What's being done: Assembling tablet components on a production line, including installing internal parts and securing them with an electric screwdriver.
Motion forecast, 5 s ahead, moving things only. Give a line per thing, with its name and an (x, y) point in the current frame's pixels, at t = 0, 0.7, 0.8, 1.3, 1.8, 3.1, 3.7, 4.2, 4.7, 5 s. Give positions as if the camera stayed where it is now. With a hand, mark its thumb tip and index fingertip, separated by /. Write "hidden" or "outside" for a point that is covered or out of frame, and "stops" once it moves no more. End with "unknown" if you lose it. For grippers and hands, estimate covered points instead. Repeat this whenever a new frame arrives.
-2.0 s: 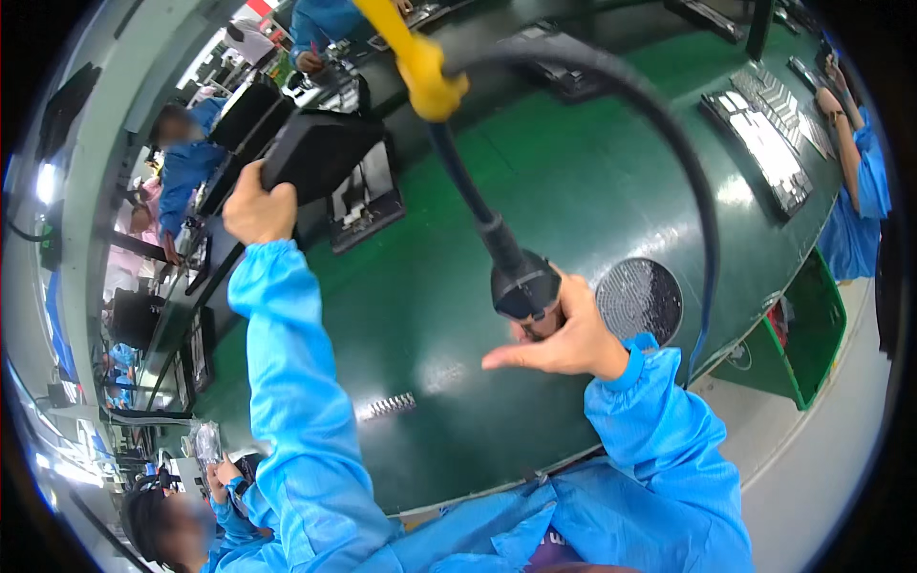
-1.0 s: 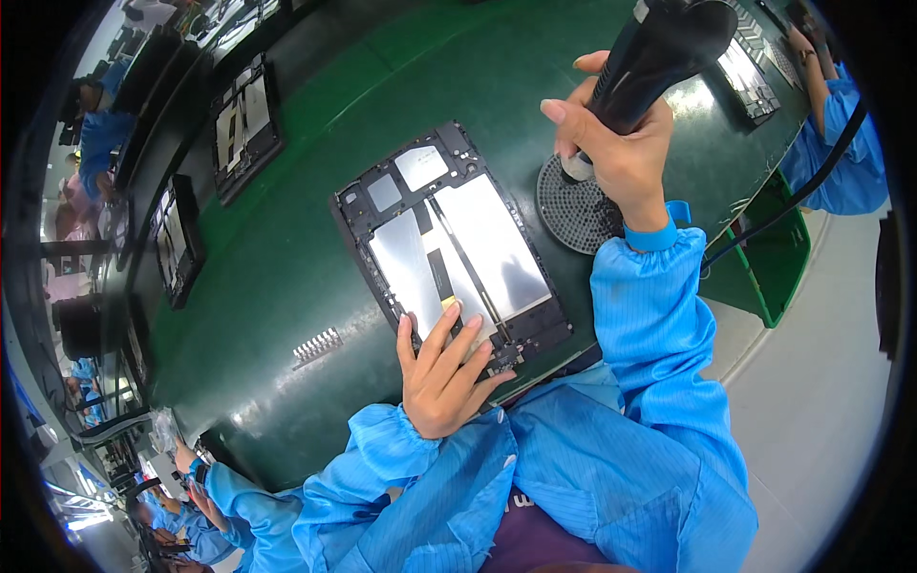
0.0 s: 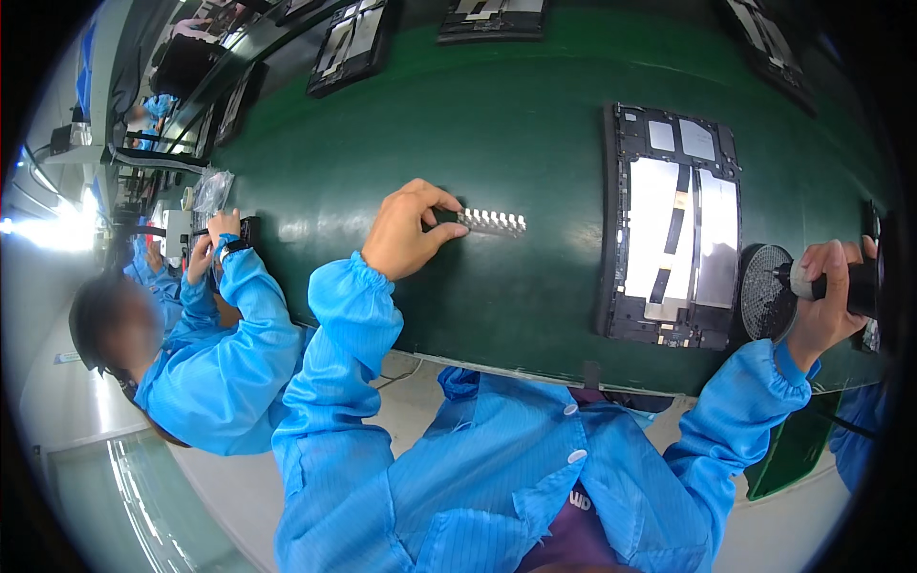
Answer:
black electric screwdriver: (851, 286) (837, 272) (833, 263) (760, 110) (730, 101) (742, 116) (722, 107) (718, 100) (725, 95) (856, 217)
strip of small metal clips: (487, 221) (514, 215) (516, 212) (524, 216) stops
left hand: (453, 227)/(449, 204) (480, 232)/(473, 222) (489, 225)/(481, 217) (618, 182)/(618, 177) (628, 186)/(627, 180) (626, 189)/(623, 188) (629, 188)/(618, 172) (628, 192)/(612, 169) (599, 123)/(585, 122) (356, 60)/(332, 61)
right hand: (833, 251)/(855, 226) (809, 234)/(848, 195) (795, 228)/(835, 183) (667, 110)/(697, 57) (638, 106)/(666, 59) (653, 118)/(685, 78) (631, 116)/(660, 70) (627, 114)/(652, 71) (627, 117)/(655, 74) (801, 175)/(834, 149)

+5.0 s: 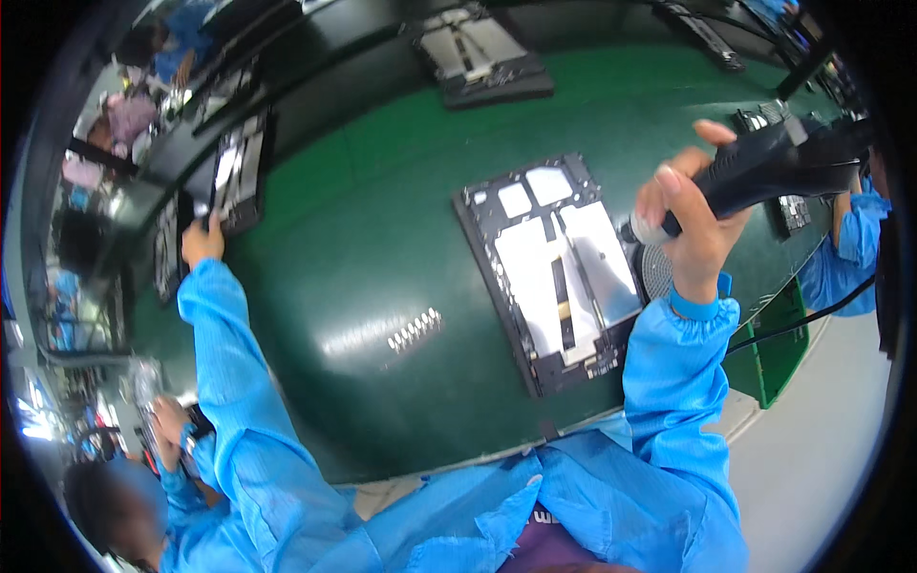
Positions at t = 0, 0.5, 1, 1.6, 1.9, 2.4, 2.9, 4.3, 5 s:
black electric screwdriver: (738, 175) (733, 195) (680, 183) (669, 201) (750, 276) (784, 203) (749, 184) (536, 111) (522, 122)
open black tablet with silver panels: (241, 172) (238, 173) (248, 164) (566, 71) (720, 202) (741, 222) stops
left hand: (217, 212)/(197, 218) (222, 217)/(215, 231) (243, 180)/(240, 194) (485, 85)/(489, 93) (724, 217)/(716, 216) (599, 245)/(595, 224) (548, 388)/(558, 369) (566, 376)/(565, 334) (568, 371)/(567, 331)
right hand: (663, 172)/(692, 116) (642, 208)/(672, 152) (611, 231)/(631, 183) (640, 351)/(629, 254) (707, 425)/(720, 342) (731, 203)/(749, 167) (690, 188)/(711, 161) (452, 163)/(461, 107) unknown

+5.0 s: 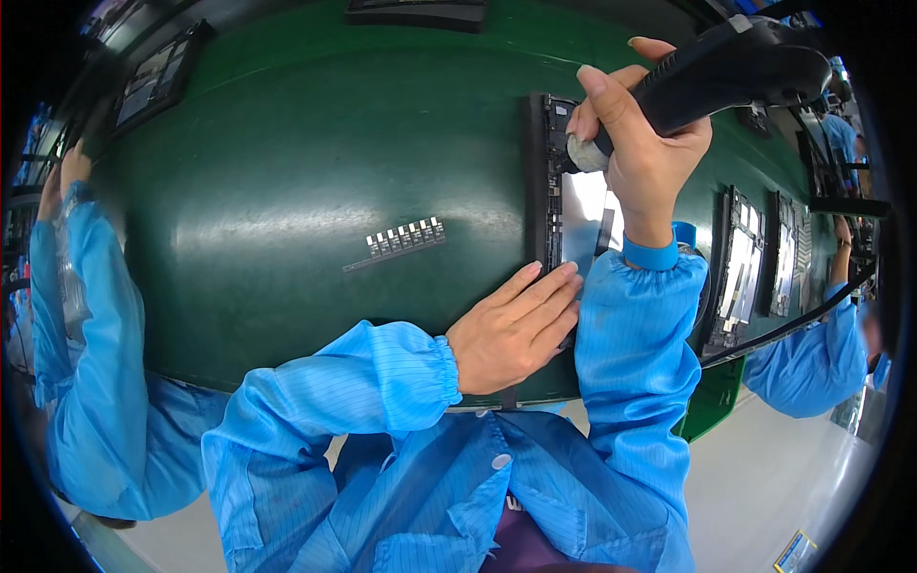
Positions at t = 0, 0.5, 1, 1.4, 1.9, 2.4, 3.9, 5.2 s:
black electric screwdriver: (680, 93) (667, 93) (715, 113) (769, 243) (676, 214) (651, 191) (759, 206) (806, 267)
open black tablet with silver panels: (585, 215) (585, 215) (585, 215) (619, 207) (656, 48) stops
open black tablet with silver panels: (415, 11) (415, 11) (415, 11) (415, 11) (415, 11) outside (553, 240) (573, 227)
round perforated screw tray: (693, 297) (693, 297) (693, 297) (693, 297) (693, 297) (693, 297) (693, 297) (693, 238)
left hand: (554, 344)/(575, 304) (540, 426)/(555, 414) (538, 423)/(556, 414) (551, 308)/(577, 281) (492, 3)/outside (311, 8)/(286, 24) (495, 303)/(484, 257) (688, 263)/(725, 208)

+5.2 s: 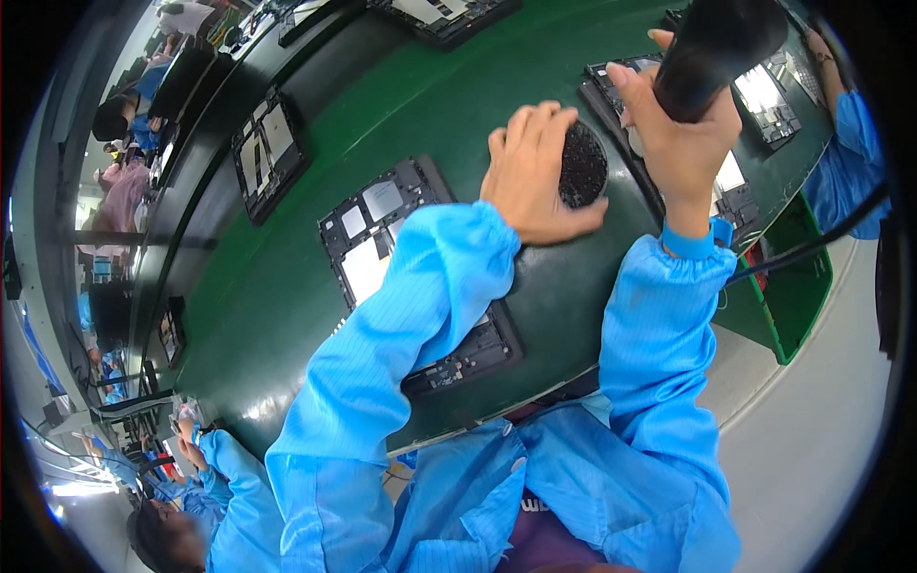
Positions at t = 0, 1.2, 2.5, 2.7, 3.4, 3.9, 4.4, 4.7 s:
black electric screwdriver: (705, 60) (678, 52) (606, 91) (606, 92) (575, 101) (604, 126) (383, 224) (275, 236)
open black tablet with silver panels: (408, 272) (408, 272) (446, 246) (447, 249) (419, 269) (356, 327) stops
round perforated screw tray: (570, 166) (555, 169) (565, 234) stops
left hand: (592, 194)/(570, 105) (548, 133)/(511, 105) (506, 359)/(486, 327) (505, 365)/(490, 338) (491, 372)/(473, 346) (343, 346)/(328, 340) (348, 340)/(342, 337) (335, 341)/(329, 337)
right hand: (615, 70)/(648, 36) (609, 72)/(635, 41) (533, 128)/(550, 91) (530, 129)/(548, 97) (501, 154)/(518, 108) (516, 147)/(537, 77) (343, 249)/(335, 170) (268, 268)/(250, 210)

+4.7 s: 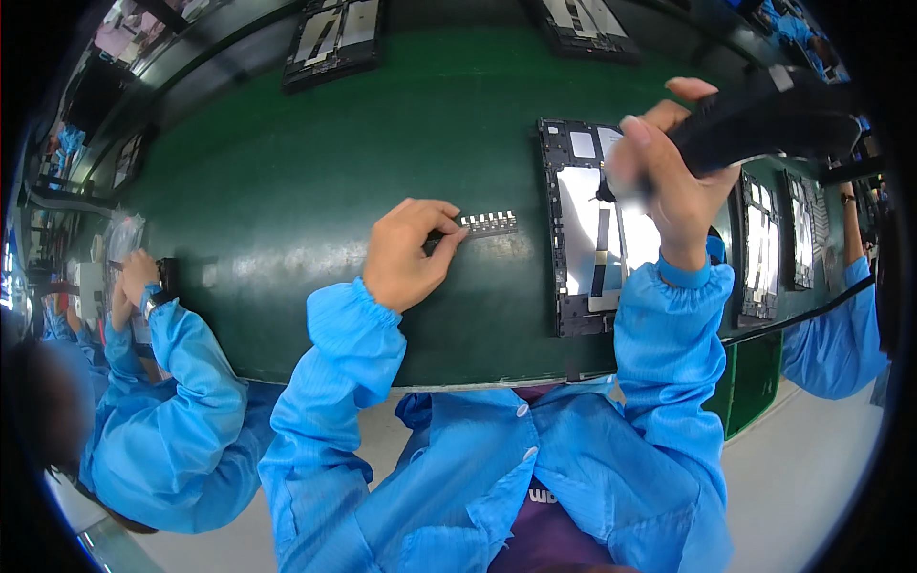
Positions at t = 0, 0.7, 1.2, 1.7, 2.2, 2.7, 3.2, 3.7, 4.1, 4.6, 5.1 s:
black electric screwdriver: (724, 136) (661, 106) (678, 110) (651, 111) (636, 113) (640, 116) (789, 224) (765, 200) (777, 206) (670, 107) (653, 96)
strip of small metal clips: (484, 225) (456, 223) stops
left hand: (457, 230)/(455, 222) (523, 191)/(522, 183) (540, 190)/(539, 188) (544, 187)/(536, 176) (542, 193)/(530, 181) (546, 187)/(532, 191) (547, 188)/(530, 199) (541, 197)/(513, 213) (562, 287)/(555, 254) (596, 345)/(619, 312) (601, 348)/(623, 316)
right hand: (631, 122)/(664, 76) (576, 117)/(600, 80) (594, 113)/(624, 73) (568, 117)/(596, 74) (561, 142)/(593, 96) (548, 132)/(571, 93) (752, 199)/(773, 180) (717, 183)/(737, 169) (727, 186)/(750, 170) (592, 112)/(619, 70) (567, 109)/(590, 80)

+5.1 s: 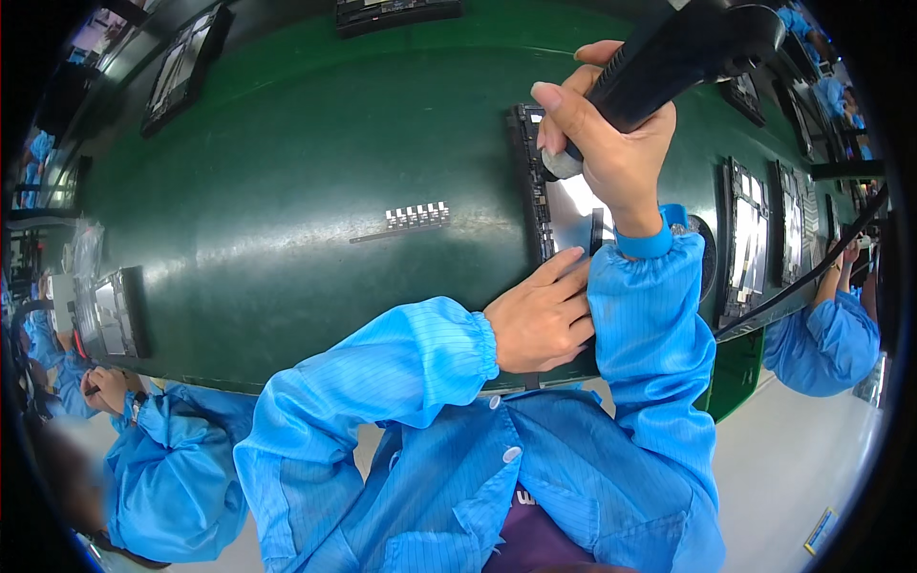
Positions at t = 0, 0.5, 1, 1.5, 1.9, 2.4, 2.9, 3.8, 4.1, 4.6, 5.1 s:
black electric screwdriver: (645, 80) (627, 97) (771, 201) (674, 172) (617, 147) (640, 113) (783, 224) (768, 209) (765, 208) (775, 237) (780, 239)
open black tablet with silver panels: (573, 222) (573, 229) (576, 123) outside outside stops
open black tablet with silver panels: (398, 11) (398, 11) (398, 11) (398, 11) outside outside (592, 228) (608, 221) (597, 226) (583, 227) (583, 227)
strip of small metal clips: (413, 218) (413, 218) (413, 218) (413, 218) (413, 218) (413, 218) (413, 218) (413, 218) (413, 218) (415, 215) (434, 214)
left hand: (573, 348)/(597, 316) (569, 401)/(589, 380) (555, 227)/(583, 205) (440, 49)/(470, 11) (283, 49)/(296, 10) (229, 37)/outside (520, 346)/(543, 307) (555, 339)/(577, 310) (561, 350)/(580, 313) (397, 226)/(380, 207) (416, 224)/(400, 219)
right hand: (536, 92)/(566, 57) (525, 108)/(556, 65) (698, 164)/(733, 140) (616, 181)/(640, 155) (601, 180)/(626, 118) (622, 164)/(651, 135) (738, 195)/(753, 189) (715, 189)/(736, 180) (721, 185)/(737, 174) (748, 204)/(768, 184) (737, 206)/(767, 177)

